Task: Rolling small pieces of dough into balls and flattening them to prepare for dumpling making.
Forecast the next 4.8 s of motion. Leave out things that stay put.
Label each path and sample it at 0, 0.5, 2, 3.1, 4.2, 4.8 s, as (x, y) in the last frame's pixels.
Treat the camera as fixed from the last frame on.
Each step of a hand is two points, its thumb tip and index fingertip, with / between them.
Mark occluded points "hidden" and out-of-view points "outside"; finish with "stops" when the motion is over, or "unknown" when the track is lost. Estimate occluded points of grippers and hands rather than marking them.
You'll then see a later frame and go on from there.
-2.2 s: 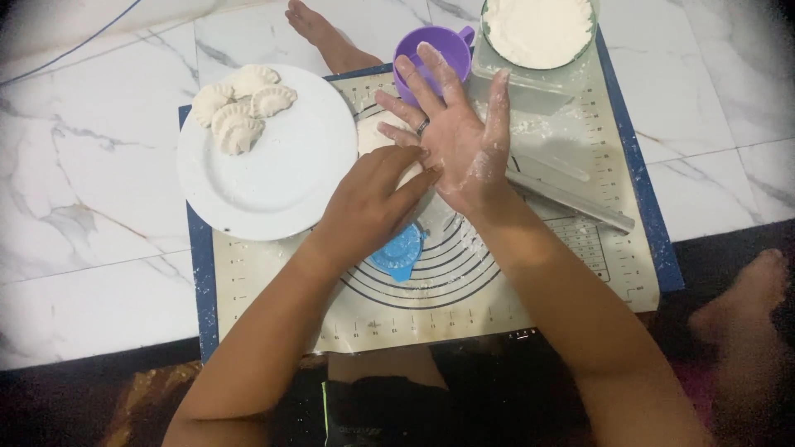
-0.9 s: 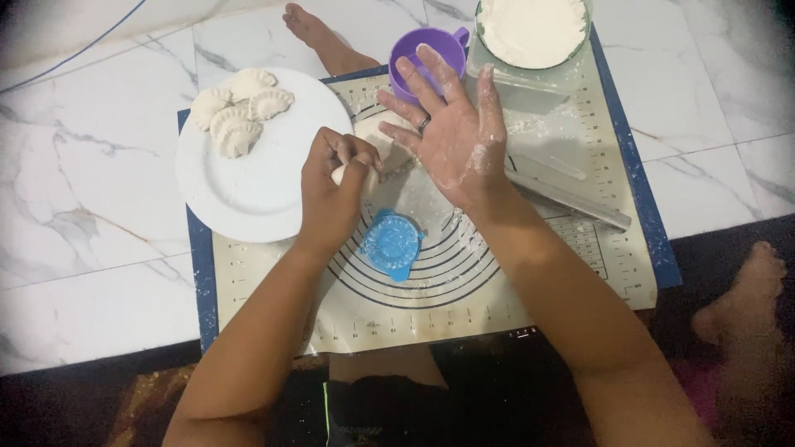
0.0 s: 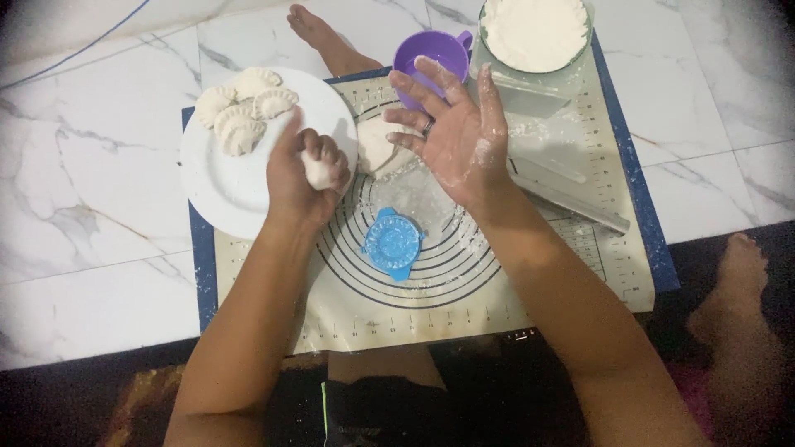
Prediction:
small white dough ball: (319, 169) (346, 139) (442, 150) (451, 145) (431, 144) (437, 157)
left hand: (290, 114)/(301, 154) (323, 140)/(342, 96) (328, 128)/(330, 119) (344, 155)/(346, 149) (347, 164)/(344, 155) (342, 160)/(338, 155)
right hand: (490, 78)/(419, 61) (397, 120)/(378, 109) (449, 88)/(430, 131) (449, 82)/(451, 122) (444, 103)/(427, 117) (441, 112)/(426, 136)

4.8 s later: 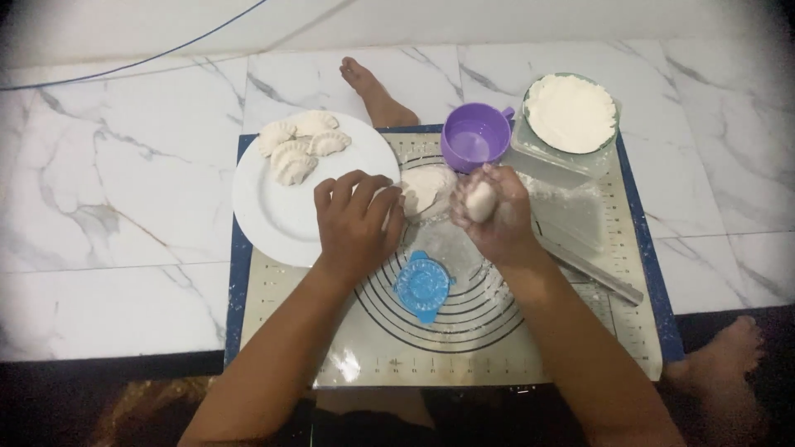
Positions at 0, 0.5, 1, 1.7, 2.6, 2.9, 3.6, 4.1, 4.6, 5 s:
small white dough ball: (481, 201) (494, 207) (475, 200) (476, 199) (489, 196) (483, 192) (488, 201) (491, 200) (490, 206) (441, 201)
left hand: (400, 194)/(398, 189) (395, 187)/(395, 184) (394, 188)/(393, 185) (396, 186)/(395, 184) (396, 188)/(395, 185) (396, 186)/(397, 184) (397, 185)/(398, 181) (401, 183)/(402, 182) (404, 183)/(405, 181) (462, 238)/(456, 181)
right hand: (488, 163)/(475, 183) (500, 152)/(499, 194) (505, 149)/(475, 173) (494, 147)/(477, 174) (498, 149)/(491, 184) (499, 143)/(479, 171) (504, 144)/(484, 168) (502, 144)/(484, 171) (508, 140)/(490, 186) (485, 161)/(422, 164)

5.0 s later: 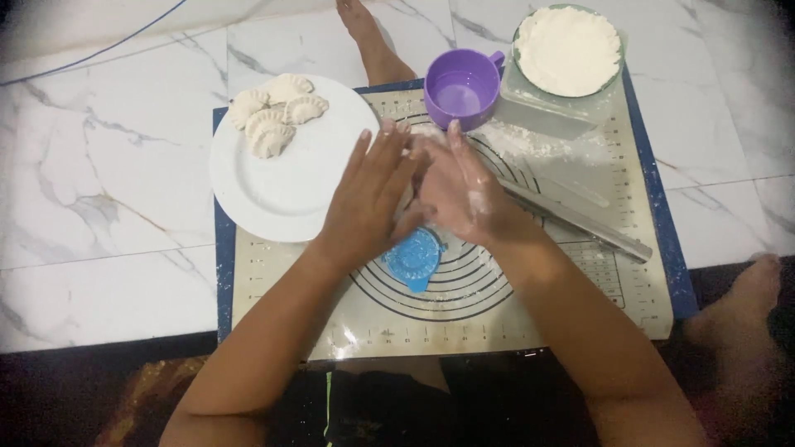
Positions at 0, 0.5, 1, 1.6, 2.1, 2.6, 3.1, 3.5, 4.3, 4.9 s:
small white dough ball: (416, 173) (344, 171) (356, 151) (338, 184) (408, 159) (467, 83) (480, 70) (475, 64) (469, 172) (455, 159)
left hand: (438, 212)/(423, 149) (345, 156)/(351, 153) (336, 127)/(361, 120) (326, 127)/(332, 175) (396, 168)/(385, 129) (383, 160)/(380, 131) (379, 157)/(382, 134) (374, 150)/(379, 133) (367, 153)/(371, 140) (368, 152)/(374, 140)
right hand: (455, 124)/(389, 134) (496, 94)/(439, 100) (489, 97)/(442, 114) (437, 130)/(418, 139) (408, 176)/(407, 147) (476, 99)/(470, 71) (486, 84)/(486, 49) (486, 91)/(486, 62) (498, 93)/(472, 163) (447, 128)/(440, 124)

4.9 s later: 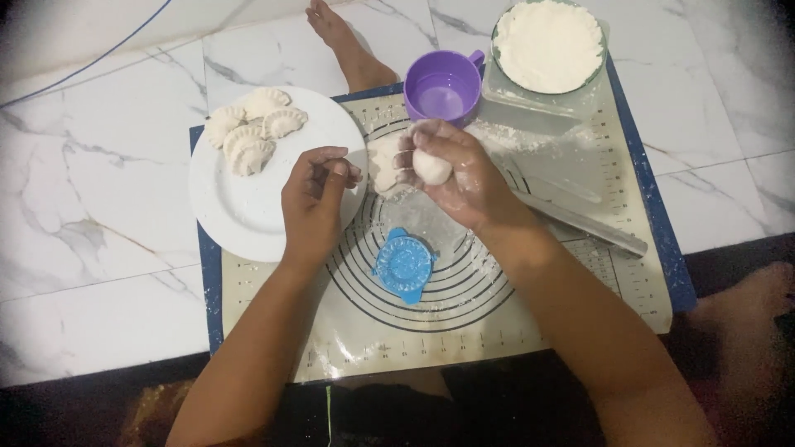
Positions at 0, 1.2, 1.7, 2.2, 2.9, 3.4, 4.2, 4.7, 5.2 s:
small white dough ball: (431, 165) (455, 173) (441, 158) (443, 175) (444, 178) (437, 181) (446, 183) (425, 163) (450, 176)
left hand: (340, 165)/(346, 152) (342, 165)/(351, 160) (344, 164)/(354, 158) (347, 167)/(356, 161) (347, 170)/(357, 165) (338, 168)/(349, 162) (327, 166)/(337, 161) (336, 167)/(346, 163) (318, 163)/(329, 157)
right hand: (420, 134)/(413, 129) (503, 89)/(453, 158) (432, 123)/(432, 121) (438, 130)/(429, 137) (440, 116)/(427, 142) (438, 138)/(425, 141) (444, 122)/(444, 172) (420, 137)/(419, 139) (441, 120)/(441, 167)

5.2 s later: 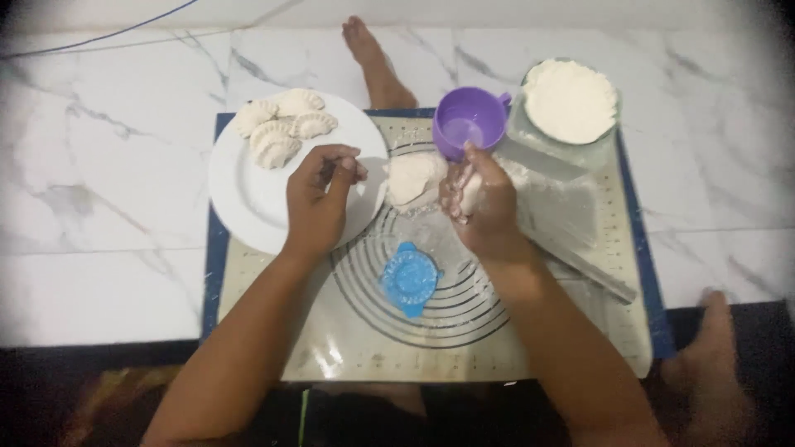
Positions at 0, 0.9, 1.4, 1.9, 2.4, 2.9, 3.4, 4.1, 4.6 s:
small white dough ball: (471, 192) (457, 186) (456, 185) (451, 205) (413, 173) (401, 183) (398, 187) (398, 188) (402, 173)
left hand: (347, 160)/(358, 156) (364, 163)/(373, 160) (356, 162)/(366, 157) (366, 165)/(378, 162) (389, 183)/(382, 150) (406, 192)/(402, 165) (406, 193)/(399, 167) (404, 194)/(393, 154) (394, 180)/(387, 144)
right hand: (471, 140)/(465, 183) (460, 141)/(449, 177) (454, 162)/(451, 144) (475, 142)/(452, 197) (408, 199)/(413, 148) (393, 206)/(400, 154) (390, 208)/(400, 160) (386, 203)/(402, 162) (410, 183)/(418, 156)

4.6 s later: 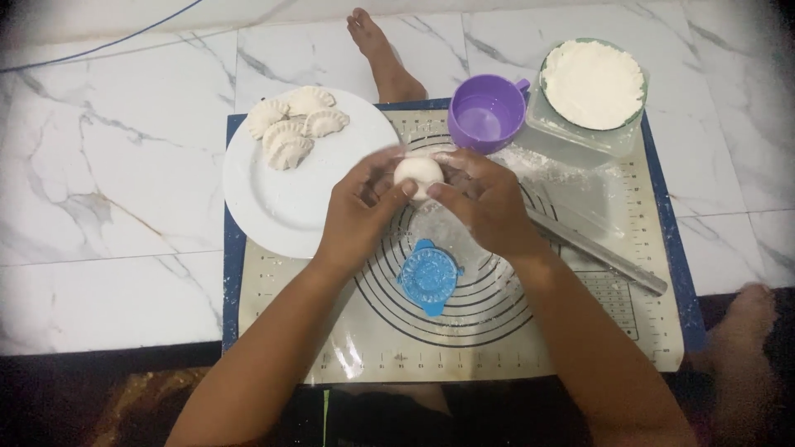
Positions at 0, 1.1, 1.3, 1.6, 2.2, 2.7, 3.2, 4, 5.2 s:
small white dough ball: (419, 178) (434, 182) (433, 185) (431, 189) (473, 172) (480, 193) (490, 197) (505, 180) (523, 69)
left hand: (412, 186)/(402, 148) (435, 203)/(412, 160) (428, 199)/(414, 171) (427, 200)/(415, 173) (410, 176)/(399, 149) (403, 173)/(402, 156) (400, 173)/(402, 158) (403, 170)/(406, 159) (354, 148)/(347, 119)
right hand: (428, 188)/(434, 159) (435, 174)/(443, 164) (432, 180)/(440, 171) (432, 180)/(436, 175) (485, 146)/(465, 133) (483, 144)/(479, 177) (510, 126)/(496, 187) (535, 116)/(517, 171) (514, 87)/(536, 43)

